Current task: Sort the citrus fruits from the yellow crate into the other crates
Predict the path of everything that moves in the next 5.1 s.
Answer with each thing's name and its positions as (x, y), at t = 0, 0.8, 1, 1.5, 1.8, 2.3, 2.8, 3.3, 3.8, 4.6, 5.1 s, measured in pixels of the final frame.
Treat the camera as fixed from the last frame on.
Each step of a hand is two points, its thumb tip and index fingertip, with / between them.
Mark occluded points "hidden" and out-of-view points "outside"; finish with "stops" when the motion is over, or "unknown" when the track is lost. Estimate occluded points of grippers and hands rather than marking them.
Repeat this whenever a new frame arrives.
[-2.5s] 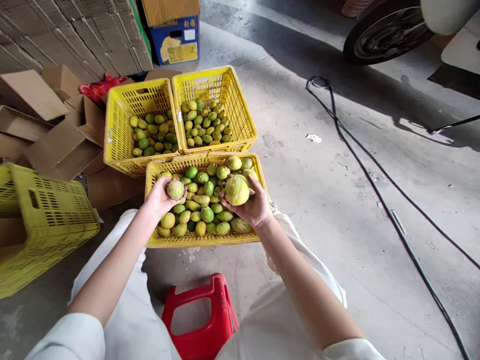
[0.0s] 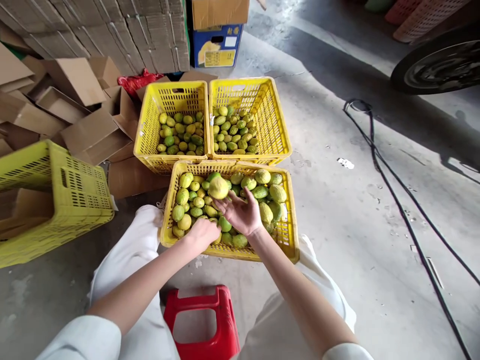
small pale green citrus fruit: hidden (216, 210) (250, 138) hidden hidden hidden hidden hidden hidden hidden hidden
large yellow-green lemon: (248, 183) (248, 183) (248, 183) (248, 183) (259, 172) (232, 189) (180, 194) (193, 180) (193, 180) (238, 183) (210, 195)
oval green lemon: hidden hidden hidden hidden hidden hidden hidden hidden hidden (272, 203) (257, 213)
left hand: (206, 235)/(215, 234) (226, 188)/(222, 199) (215, 144)/(229, 152) (248, 172)/(246, 166) (270, 188)/(263, 170) (240, 193)/(242, 178) (190, 187)/(182, 184) (189, 166)/(192, 169) (191, 167)/(190, 170) (241, 180)/(240, 178) (218, 179)/(222, 184)
right hand: (239, 187)/(226, 183) (258, 200)/(265, 196) (265, 199)/(272, 196) (287, 204)/(295, 203) (310, 210)/(321, 209) (294, 202)/(302, 199) (240, 197)/(240, 196) (207, 228)/(201, 217) (208, 206)/(210, 203) (273, 193)/(270, 192) (255, 202)/(256, 210)

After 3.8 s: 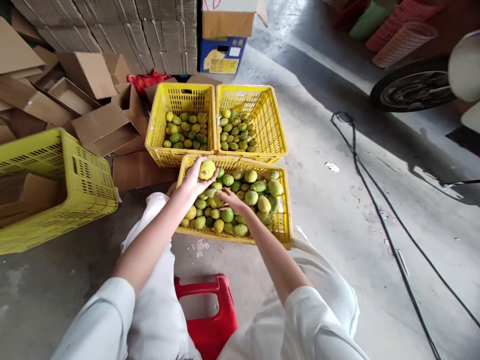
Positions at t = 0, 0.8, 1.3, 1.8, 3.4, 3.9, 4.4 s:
large yellow-green lemon: (206, 170) (249, 171) (222, 182) (230, 194) (232, 190) (221, 186) (221, 186)
oval green lemon: hidden (277, 189) (264, 197) (272, 203) (265, 201) stops
left hand: (207, 157)/(205, 159) (254, 166)/(252, 165) (232, 167)/(234, 172) (242, 184)/(237, 184) (241, 174)/(243, 177) (224, 174)/(224, 174) (228, 171)/(232, 175)
right hand: (215, 196)/(217, 194) (278, 179)/(275, 179) (263, 187)/(263, 195) (276, 188)/(267, 195) (266, 191)/(263, 192) (269, 191)/(265, 189) (268, 185)/(264, 187)

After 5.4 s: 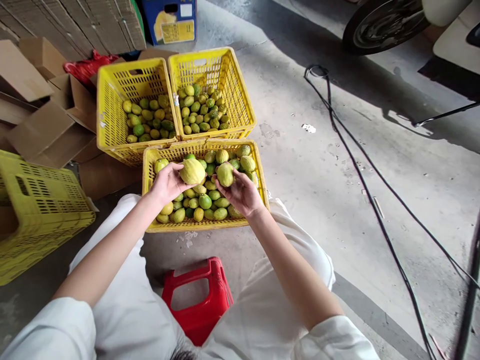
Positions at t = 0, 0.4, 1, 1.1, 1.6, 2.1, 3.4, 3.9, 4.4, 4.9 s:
large yellow-green lemon: (193, 172) (186, 173) (194, 173) (191, 173) (198, 168) (194, 168) (204, 173) (192, 166) (202, 165) (196, 167)
oval green lemon: (225, 175) (221, 175) (230, 183) (233, 183) (228, 181) (222, 172) (246, 181) (231, 171) (238, 166) (233, 172)
left hand: (184, 165)/(190, 159) (186, 157)/(190, 160) (194, 164)/(198, 163) (195, 163)/(196, 163) (196, 161)/(200, 160) (184, 160)/(195, 156) (206, 164)/(209, 160) (190, 157)/(194, 155) (197, 157)/(201, 153) (188, 152)/(198, 155)
right hand: (230, 172)/(228, 162) (224, 162)/(218, 160) (229, 168)/(229, 168) (235, 168)/(232, 167) (222, 169)/(223, 157) (227, 167)/(220, 154) (243, 170)/(243, 168) (233, 163)/(233, 158) (244, 163)/(240, 155) (238, 160)/(230, 158)

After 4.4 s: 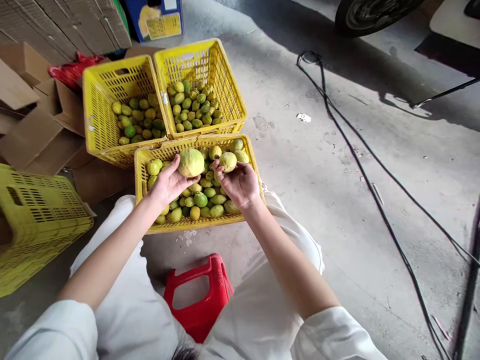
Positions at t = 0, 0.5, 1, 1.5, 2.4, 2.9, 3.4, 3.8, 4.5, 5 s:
oval green lemon: (228, 162) (223, 169) (224, 173) (219, 162) (224, 169) (220, 165) (224, 163) (224, 165) (221, 169) (225, 165)
left hand: (184, 155)/(189, 151) (175, 152)/(186, 153) (182, 151)/(190, 154) (180, 152)/(188, 152) (188, 156)/(188, 158) (180, 150)/(187, 150) (177, 154)/(186, 149) (176, 146)/(182, 149) (181, 150)/(187, 156) (184, 150)/(188, 151)
right hand: (234, 159)/(229, 150) (226, 156)/(219, 154) (220, 161)/(223, 160) (225, 160)/(221, 154) (219, 160)/(221, 160) (229, 163)/(223, 151) (228, 153)/(222, 150) (225, 155)/(223, 157) (224, 162)/(220, 157) (231, 157)/(223, 153)

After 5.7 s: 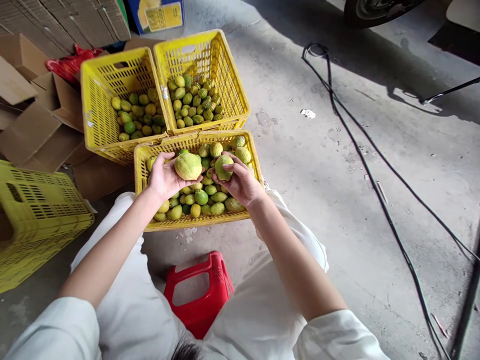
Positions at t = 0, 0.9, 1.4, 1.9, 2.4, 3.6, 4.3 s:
large yellow-green lemon: (187, 166) (174, 168) (178, 177) (166, 174) (130, 126) hidden hidden
left hand: (177, 153)/(185, 152) (166, 157)/(176, 156) (174, 168)/(178, 167) (160, 167)/(163, 165) (116, 122)/(124, 115) (197, 194)/(187, 180) (199, 219)/(194, 220)
right hand: (223, 166)/(226, 154) (227, 156)/(224, 154) (220, 163)/(217, 161) (227, 142)/(222, 135) (233, 161)/(238, 159) (242, 164)/(246, 160) (214, 192)/(219, 194)

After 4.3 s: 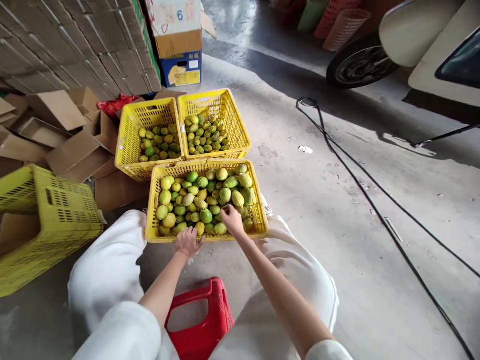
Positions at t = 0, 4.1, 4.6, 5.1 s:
small pale yellow lemon: hidden (193, 199) (193, 199) (184, 170)
right hand: (220, 209)/(224, 211) (200, 215)/(201, 218) (184, 229)/(188, 224) (189, 172)/(188, 170)

